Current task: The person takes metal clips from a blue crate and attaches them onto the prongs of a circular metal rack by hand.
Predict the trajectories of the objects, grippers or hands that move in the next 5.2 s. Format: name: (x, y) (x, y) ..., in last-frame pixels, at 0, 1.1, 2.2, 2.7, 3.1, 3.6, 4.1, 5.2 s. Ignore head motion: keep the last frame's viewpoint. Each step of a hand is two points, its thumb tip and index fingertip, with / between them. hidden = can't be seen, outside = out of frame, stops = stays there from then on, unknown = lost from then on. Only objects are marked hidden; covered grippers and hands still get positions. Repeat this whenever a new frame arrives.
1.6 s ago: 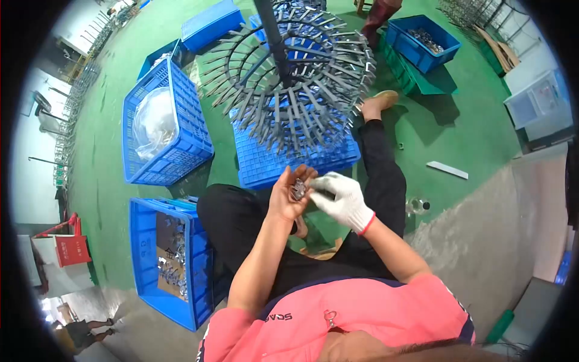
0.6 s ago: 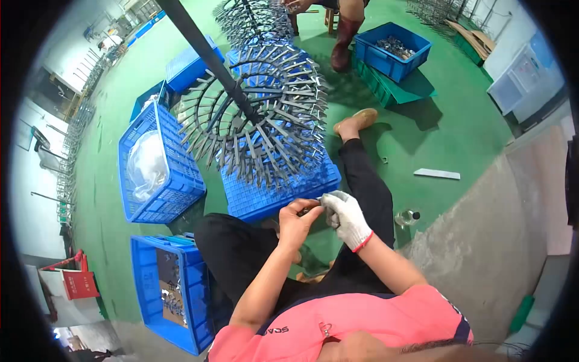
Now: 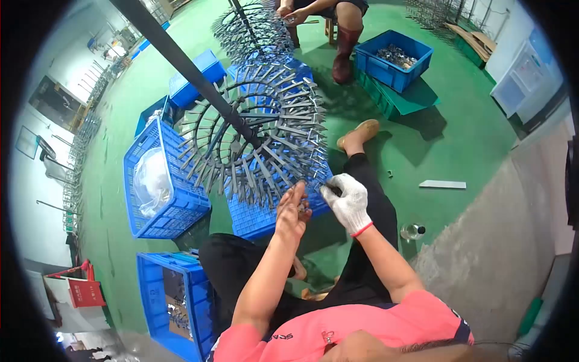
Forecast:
handful of metal clips: (302, 207) hidden (295, 243) (294, 243) hidden hidden hidden hidden
small metal clip: (321, 186) (312, 177) hidden hidden hidden hidden hidden hidden
small metal clip: hidden hidden (293, 236) (294, 235) (302, 227) (304, 210) (303, 195) (298, 193)
left hand: (301, 184)/(300, 187) (296, 174)/(296, 181) (281, 225)/(300, 224) (287, 232)/(295, 224) (290, 231)/(295, 222) (298, 210)/(297, 211) (289, 183)/(285, 191) (290, 184)/(286, 189)
right hand: (325, 188)/(329, 185) (314, 180)/(318, 178) (300, 234)/(302, 230) (299, 237)/(299, 233) (303, 229)/(303, 230) (307, 213)/(310, 207) (305, 196)/(310, 198) (303, 194)/(307, 196)

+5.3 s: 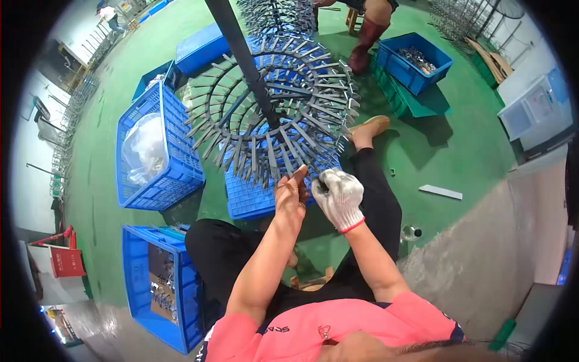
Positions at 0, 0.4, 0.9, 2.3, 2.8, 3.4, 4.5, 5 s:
handful of metal clips: hidden (292, 209) (291, 231) hidden hidden hidden hidden hidden
left hand: (305, 168)/(300, 171) (277, 185)/(297, 188) (276, 210)/(303, 213) (288, 174)/(285, 176) (287, 173)/(285, 176) (256, 198)/(259, 196) (197, 302)/(199, 300) (280, 353)/(283, 354)
right hand: (321, 180)/(325, 182) (320, 193)/(324, 189) (299, 237)/(297, 233) (301, 192)/(308, 193) (300, 191)/(306, 192) (311, 208)/(315, 207) (326, 276)/(325, 277) (313, 272)/(312, 269)

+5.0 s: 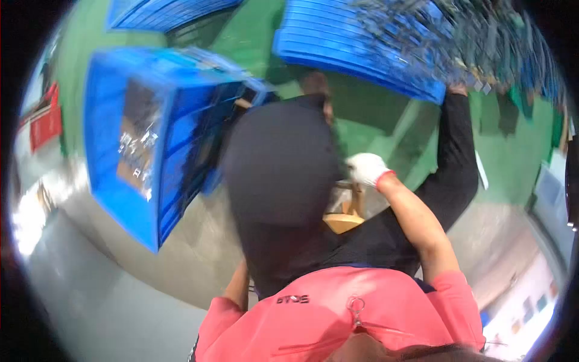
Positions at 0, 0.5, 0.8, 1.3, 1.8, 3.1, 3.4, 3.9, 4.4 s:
small metal clip: hidden hidden hidden hidden hidden (476, 151) (447, 136) (463, 87) (457, 77)
left hand: (262, 246)/(264, 247) (299, 244)/(300, 244) (327, 245)/(333, 245) (293, 237)/(296, 235) (262, 225)/(261, 221) (450, 147)/(465, 144) (440, 137)/(442, 118) (433, 44)/(430, 53) (433, 43)/(428, 40)
right hand: (356, 173)/(353, 167) (350, 160)/(353, 148) (299, 162)/(302, 151) (299, 170)/(303, 159) (327, 179)/(324, 163) (489, 174)/(480, 173) (449, 153)/(450, 152) (463, 103)/(462, 116) (459, 87)/(460, 94)

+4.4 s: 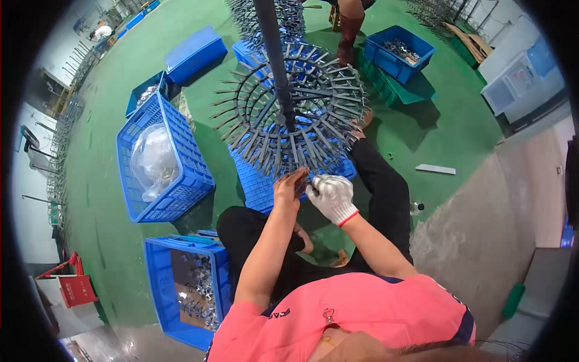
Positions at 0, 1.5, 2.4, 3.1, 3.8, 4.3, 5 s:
handful of metal clips: hidden hidden (208, 273) (189, 304) (191, 291) (263, 238) (320, 209)
left hand: (300, 170)/(300, 168) (205, 241)/(201, 236) (216, 275)/(204, 274) (173, 299)/(180, 293) (185, 288)/(183, 285) (243, 221)/(253, 207) (308, 194)/(317, 189)
right hand: (313, 185)/(317, 187) (314, 201)/(321, 202) (324, 221)/(329, 220) (325, 222)/(329, 220) (324, 224)/(328, 223) (314, 231)/(309, 221) (341, 216)/(341, 209)

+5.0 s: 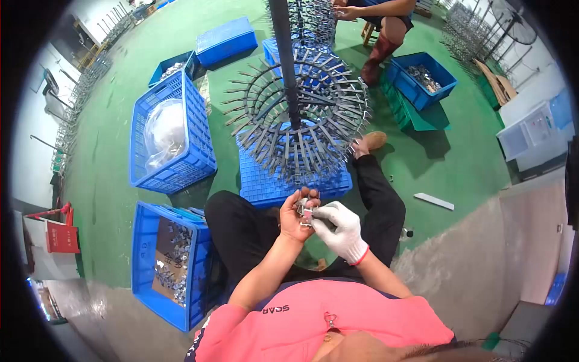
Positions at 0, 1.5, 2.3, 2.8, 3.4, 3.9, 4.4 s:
handful of metal clips: (303, 209) (308, 222) (330, 181) (335, 176) (336, 176) (333, 179) (320, 201)
small metal clip: (308, 213) (330, 198) (356, 161) (353, 156) (350, 155) (351, 155) hidden
left hand: (295, 192)/(304, 190) (319, 197)/(324, 192) (332, 154)/(331, 156) (334, 150)/(326, 159) (334, 151)/(329, 157) (333, 153)/(333, 153) (319, 181)/(326, 179)
right hand: (320, 219)/(320, 212) (342, 202)/(333, 201) (357, 164)/(361, 162) (353, 160)/(357, 158) (352, 158)/(356, 158) (353, 158)/(358, 160) (336, 211)/(334, 201)

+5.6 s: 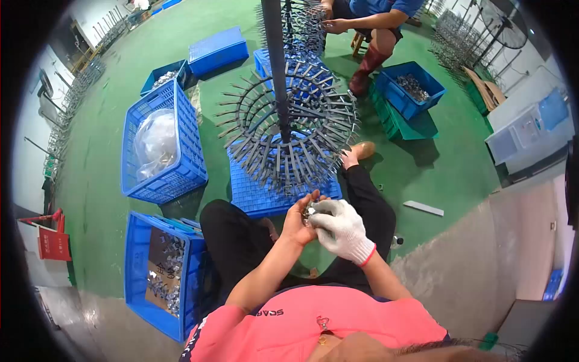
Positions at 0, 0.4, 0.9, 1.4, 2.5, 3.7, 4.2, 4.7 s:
handful of metal clips: (308, 214) (313, 214) (309, 213) (308, 211) (310, 192) (308, 195) (298, 222) (295, 216)
small metal clip: hidden hidden (316, 218) (323, 203) (331, 183) (330, 177) hidden hidden
left hand: (307, 196)/(317, 192) (310, 198)/(320, 192) (309, 196)/(318, 195) (306, 199)/(311, 199) (311, 172)/(312, 174) (307, 177)/(309, 177) (292, 205)/(303, 200) (294, 197)/(301, 194)
right hand: (322, 228)/(316, 221) (322, 226)/(323, 215) (321, 219)/(321, 210) (328, 207)/(325, 206) (332, 186)/(338, 187) (330, 181)/(335, 181) (322, 218)/(323, 213) (319, 209)/(319, 204)

